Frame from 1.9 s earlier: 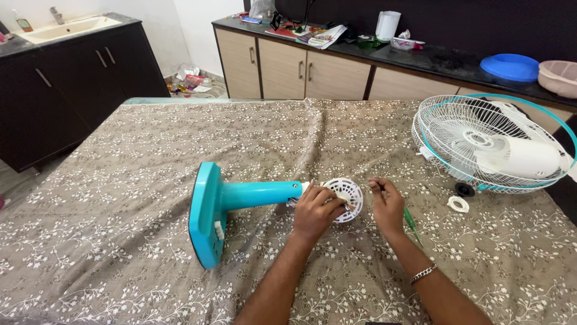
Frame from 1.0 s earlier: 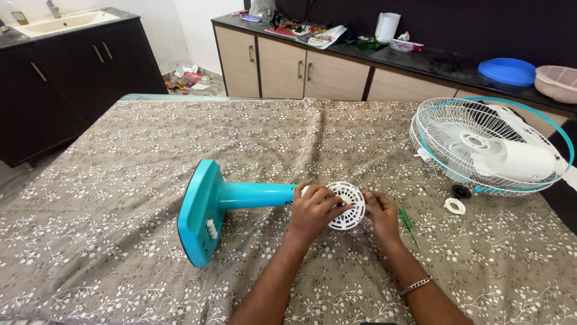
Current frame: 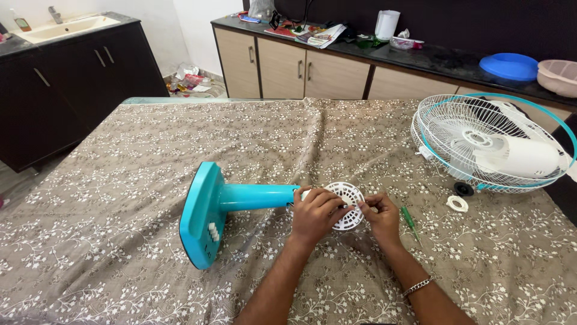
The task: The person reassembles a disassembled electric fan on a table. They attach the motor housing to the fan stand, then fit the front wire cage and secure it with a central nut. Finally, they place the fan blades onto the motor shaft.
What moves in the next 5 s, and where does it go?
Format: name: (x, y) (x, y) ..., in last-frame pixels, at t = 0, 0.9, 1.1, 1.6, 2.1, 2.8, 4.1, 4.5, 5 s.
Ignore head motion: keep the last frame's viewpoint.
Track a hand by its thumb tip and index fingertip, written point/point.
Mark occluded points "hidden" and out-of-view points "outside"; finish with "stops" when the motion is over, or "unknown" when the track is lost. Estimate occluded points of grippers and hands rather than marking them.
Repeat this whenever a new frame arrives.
right hand: (361, 203)/(365, 201) (361, 204)/(366, 203) (362, 204)/(367, 203) (381, 187)/(378, 181) (347, 198)/(346, 192) (351, 199)/(349, 194) (348, 200)/(345, 195) (347, 200)/(345, 194) (352, 205)/(349, 198)

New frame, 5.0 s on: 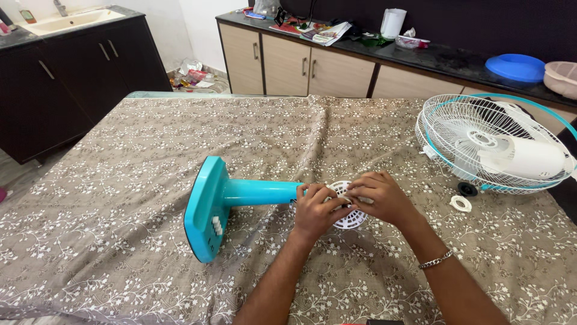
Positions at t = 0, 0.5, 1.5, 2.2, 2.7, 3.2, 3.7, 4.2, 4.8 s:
green-handled screwdriver: (412, 217) (412, 217) (368, 177) (362, 181) (354, 188) (356, 187) (356, 189) (358, 190) (359, 193)
right hand: (354, 204)/(352, 196) (388, 200)/(403, 198) (360, 181)/(361, 177) (356, 184)/(355, 180) (347, 197)/(343, 184) (356, 187)/(349, 181) (346, 196)/(344, 190) (351, 200)/(345, 189) (342, 205)/(343, 195)

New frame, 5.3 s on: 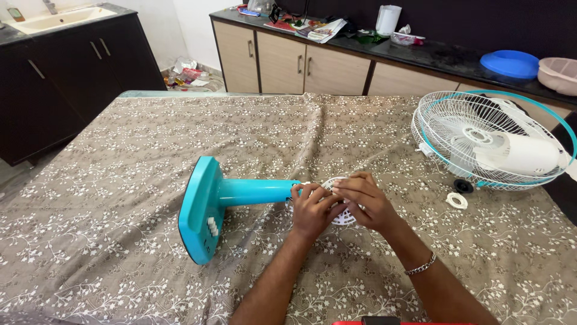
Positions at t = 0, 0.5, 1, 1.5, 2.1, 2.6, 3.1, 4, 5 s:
green-handled screwdriver: (352, 192) (350, 192) (349, 194) (352, 195) (354, 186) (352, 187) (352, 190) (352, 190) (369, 176)
right hand: (347, 198)/(338, 192) (344, 193)/(337, 187) (336, 196)/(336, 192) (340, 199)/(341, 193) (360, 187)/(361, 181) (361, 186)/(360, 182) (351, 191)/(351, 186) (346, 194)/(346, 185) (360, 179)/(370, 165)

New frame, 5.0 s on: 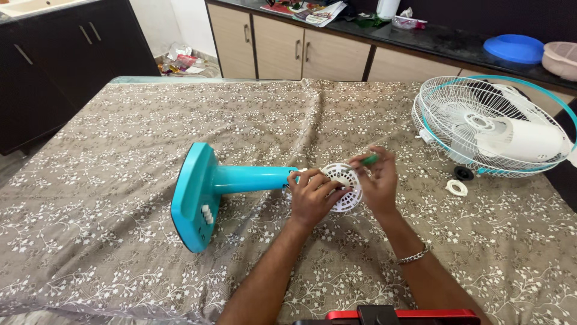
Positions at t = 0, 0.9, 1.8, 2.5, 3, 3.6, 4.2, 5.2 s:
green-handled screwdriver: (367, 162) (419, 178) (393, 181) (382, 177) (369, 185) (362, 183) (359, 186) (365, 187)
right hand: (358, 165)/(368, 150) (405, 184)/(411, 187) (386, 186)/(389, 186) (367, 185)/(361, 183) (357, 190)/(353, 191) (353, 190)/(352, 190) (349, 192)/(355, 190) (351, 191)/(357, 189)

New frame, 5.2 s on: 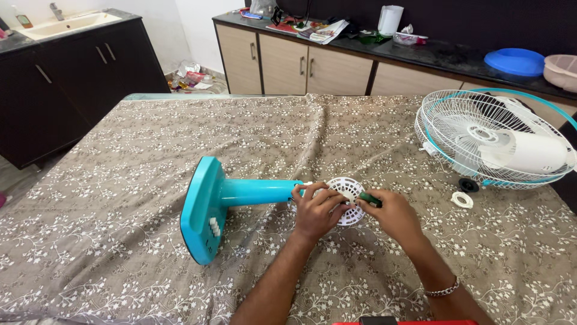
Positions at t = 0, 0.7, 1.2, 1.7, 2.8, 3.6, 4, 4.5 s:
right hand: (357, 204)/(363, 201) (354, 208)/(361, 200) (356, 207)/(362, 199) (358, 204)/(365, 200) (370, 196)/(372, 189) (360, 200)/(362, 187) (362, 204)/(364, 197) (361, 205)/(363, 196)

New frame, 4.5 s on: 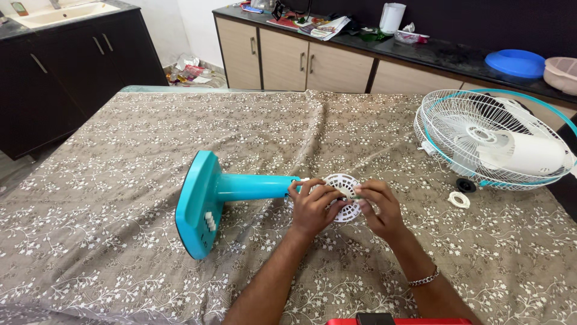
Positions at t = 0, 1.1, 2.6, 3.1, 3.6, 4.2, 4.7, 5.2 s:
green-handled screwdriver: (360, 195) (362, 196) (361, 196) (360, 195) (360, 198) (363, 196) (413, 171) (415, 189)
left hand: (346, 201)/(339, 195) (346, 201)/(339, 194) (345, 200)/(340, 194) (347, 200)/(341, 195) (347, 199)/(341, 192) (346, 199)/(340, 192) (343, 198)/(338, 192) (347, 188)/(339, 184)
right hand: (357, 201)/(359, 193) (357, 204)/(360, 198) (357, 204)/(361, 197) (361, 203)/(361, 194) (350, 208)/(356, 202) (358, 204)/(363, 195) (403, 170)/(399, 168) (403, 195)/(410, 193)

